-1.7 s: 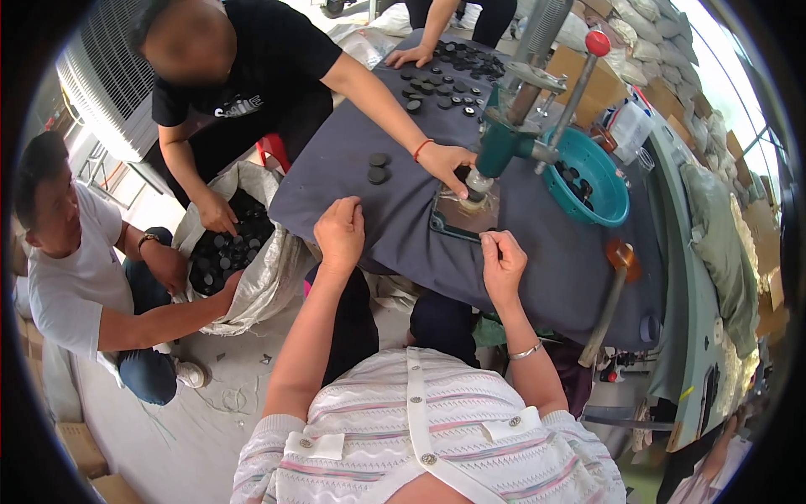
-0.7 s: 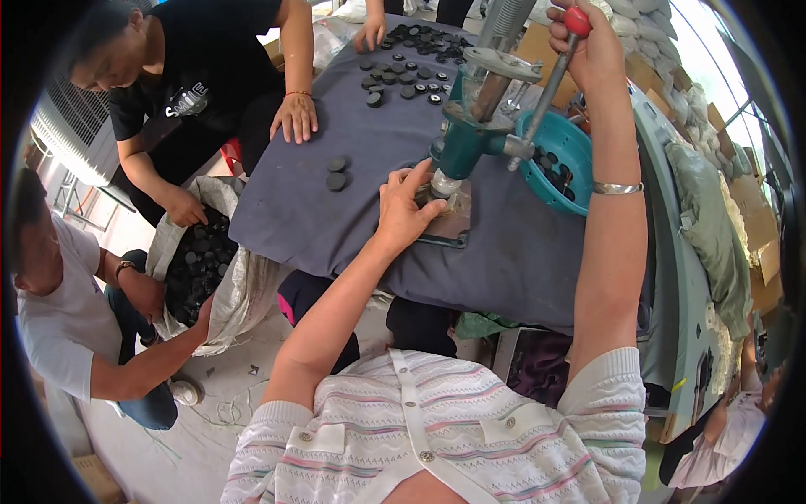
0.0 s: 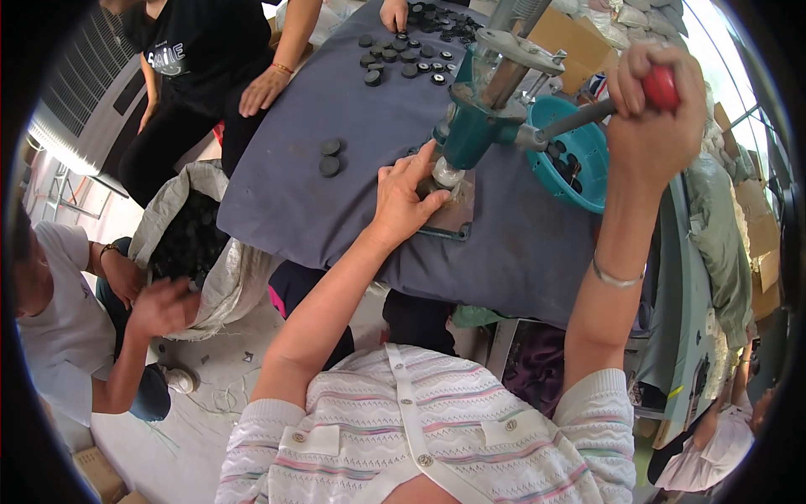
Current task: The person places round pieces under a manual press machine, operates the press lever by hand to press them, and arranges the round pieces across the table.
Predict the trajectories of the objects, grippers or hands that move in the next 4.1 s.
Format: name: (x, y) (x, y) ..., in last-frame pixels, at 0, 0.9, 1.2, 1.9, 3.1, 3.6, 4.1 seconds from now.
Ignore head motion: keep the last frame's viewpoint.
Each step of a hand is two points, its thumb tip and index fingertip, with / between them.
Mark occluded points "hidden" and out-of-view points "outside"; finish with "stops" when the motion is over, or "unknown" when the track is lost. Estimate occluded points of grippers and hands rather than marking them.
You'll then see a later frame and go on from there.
metal press lever with red knob: (592, 113) (544, 216) (593, 115) (573, 84) (571, 81) (568, 85) (578, 102)
black round piece: (427, 186) (429, 184) (424, 181) (380, 186) (304, 170) stops
left hand: (443, 198)/(432, 142) (449, 199)/(426, 137) (447, 198)/(427, 136) (361, 186)/(375, 149) (312, 180)/(295, 153) (425, 220)/(406, 171) (374, 95)/(362, 72)
right hand: (682, 69)/(657, 57) (551, 298)/(541, 281) (682, 68)/(645, 51) outside outside outside (635, 10)/(613, 2)

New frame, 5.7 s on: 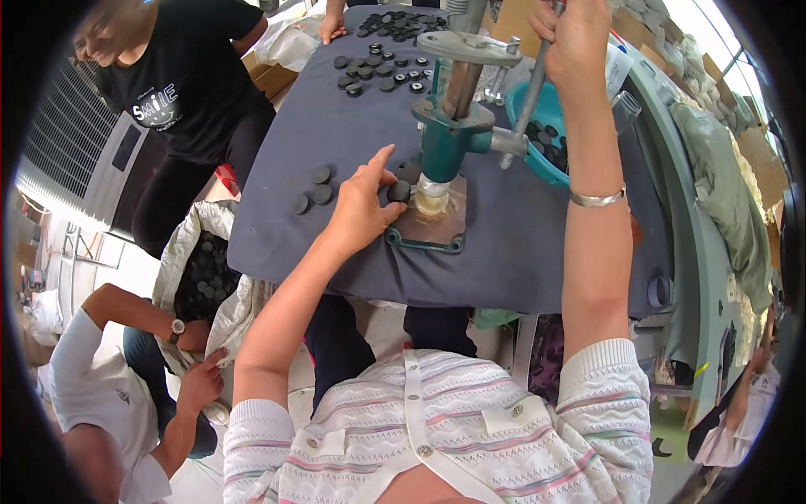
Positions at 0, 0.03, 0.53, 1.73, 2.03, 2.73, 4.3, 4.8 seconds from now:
metal press lever with red knob: (535, 82) (539, 83) (540, 78) (524, 224) (516, 222) (547, 77) (566, 64) (567, 66)
black round piece: (398, 192) (402, 195) (424, 198) (414, 199) (401, 200) (419, 193) (213, 284) (213, 288)
left hand: (398, 206)/(391, 144) (401, 208)/(395, 146) (433, 211)/(427, 148) (424, 213)/(413, 140) (413, 215)/(398, 149) (435, 204)/(415, 151) (209, 295)/(207, 279) (215, 296)/(205, 283)
right hand: outside outside outside (501, 356)/(498, 336) (503, 342)/(505, 313) outside outside outside

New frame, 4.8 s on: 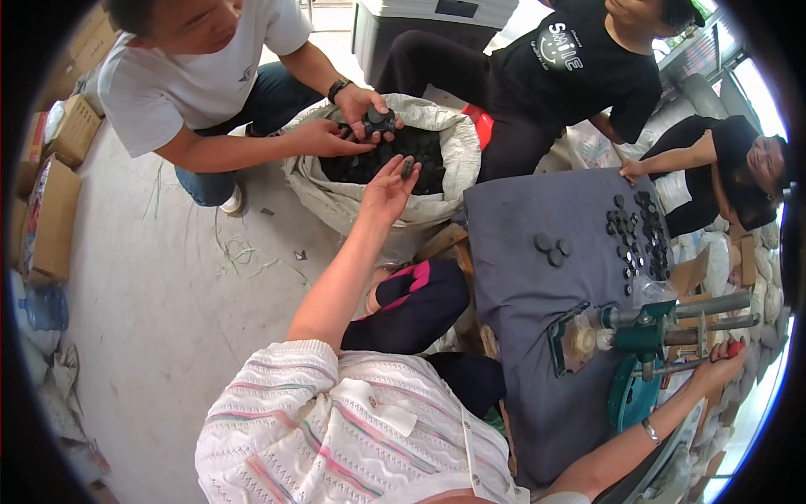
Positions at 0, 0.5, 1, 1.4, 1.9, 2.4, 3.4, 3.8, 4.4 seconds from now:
metal press lever with red knob: (686, 364) (690, 365) (693, 374) (683, 368) (697, 362) (699, 362) (681, 359) (682, 361) (674, 389)
black round piece: hidden hidden hidden (616, 232) (616, 232) (618, 231) (606, 306) (601, 335) (600, 334)
left hand: (400, 173)/(402, 155) (392, 172)/(393, 150) (387, 160)/(390, 156) (557, 198)/(565, 184) (604, 239)/(605, 212) (602, 233)/(609, 201) (577, 305)/(611, 267) (574, 340)/(615, 306) (576, 347)/(618, 308)
right hand: (745, 345)/(741, 333) (745, 347)/(743, 333) (745, 360)/(739, 353) (743, 352)/(739, 337) (742, 355)/(738, 339) (742, 353)/(739, 337) (745, 343)/(739, 338) (745, 346)/(739, 339) (688, 449)/(696, 424)

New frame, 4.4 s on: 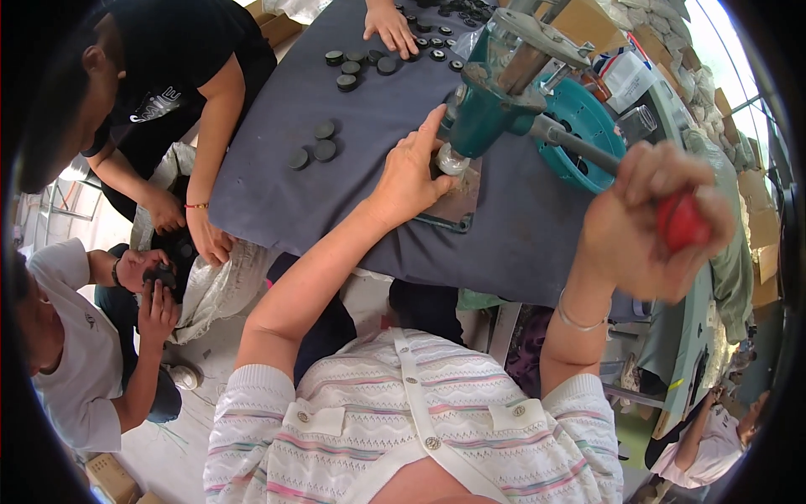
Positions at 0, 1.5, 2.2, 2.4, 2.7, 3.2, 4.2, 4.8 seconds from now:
metal press lever with red knob: (602, 159) (596, 77) (595, 72) (598, 71) (603, 70) (608, 64) (577, 81) (599, 84)
black round piece: (438, 166) (278, 182) (241, 195) (199, 223) (159, 265) (168, 266) hidden hidden
left hand: (452, 184)/(441, 106) (286, 185)/(288, 151) (253, 200)/(257, 160) (211, 220)/(217, 182) (164, 258)/(166, 234) (159, 278)/(155, 243) (341, 94)/(323, 72) (358, 80)/(341, 57)
right hand: (722, 251)/(705, 202) outside outside outside outside outside outside unknown

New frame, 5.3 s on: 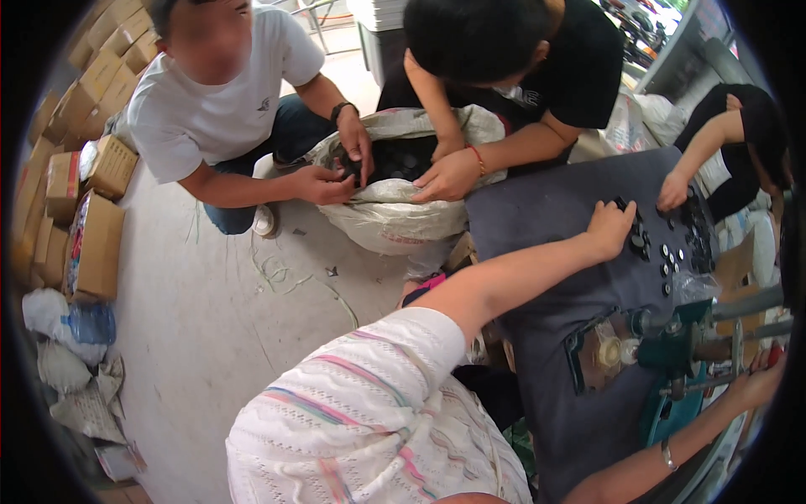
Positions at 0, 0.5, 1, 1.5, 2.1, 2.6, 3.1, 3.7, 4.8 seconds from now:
metal press lever with red knob: (720, 381) (716, 364) (715, 366) (680, 412) (719, 388) (717, 366) (724, 369) (718, 365) (717, 369)
black round piece: hidden (607, 322) (607, 336) (604, 332) (604, 328) (586, 306) (459, 196) hidden hidden
left hand: (614, 230)/(623, 204) (596, 335)/(638, 288) (598, 351)/(641, 304) (596, 350)/(639, 293) (599, 350)/(638, 295) (581, 312)/(600, 271) (442, 191)/(465, 187) (381, 161)/(377, 157) (610, 218)/(613, 215)

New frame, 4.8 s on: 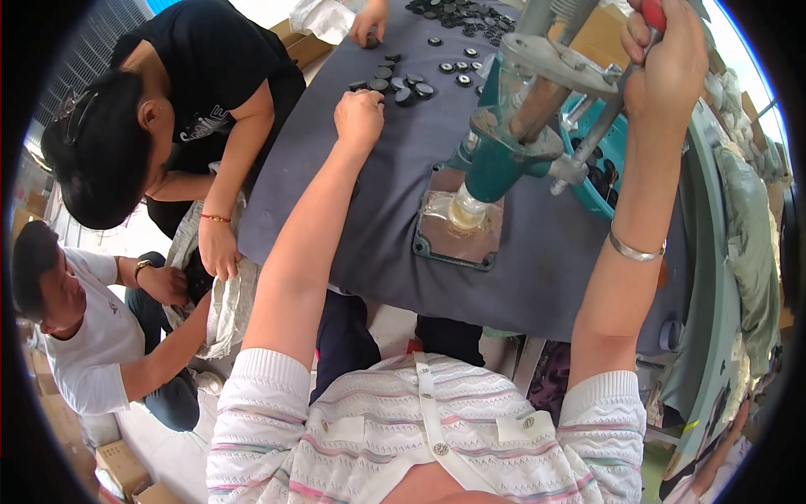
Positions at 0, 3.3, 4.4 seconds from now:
metal press lever with red knob: (608, 113) (650, 126) (591, 124)
left hand: (381, 104)/(381, 98) (402, 107)/(398, 101) (379, 106)/(372, 93)
right hand: outside (708, 56)/(695, 47) outside

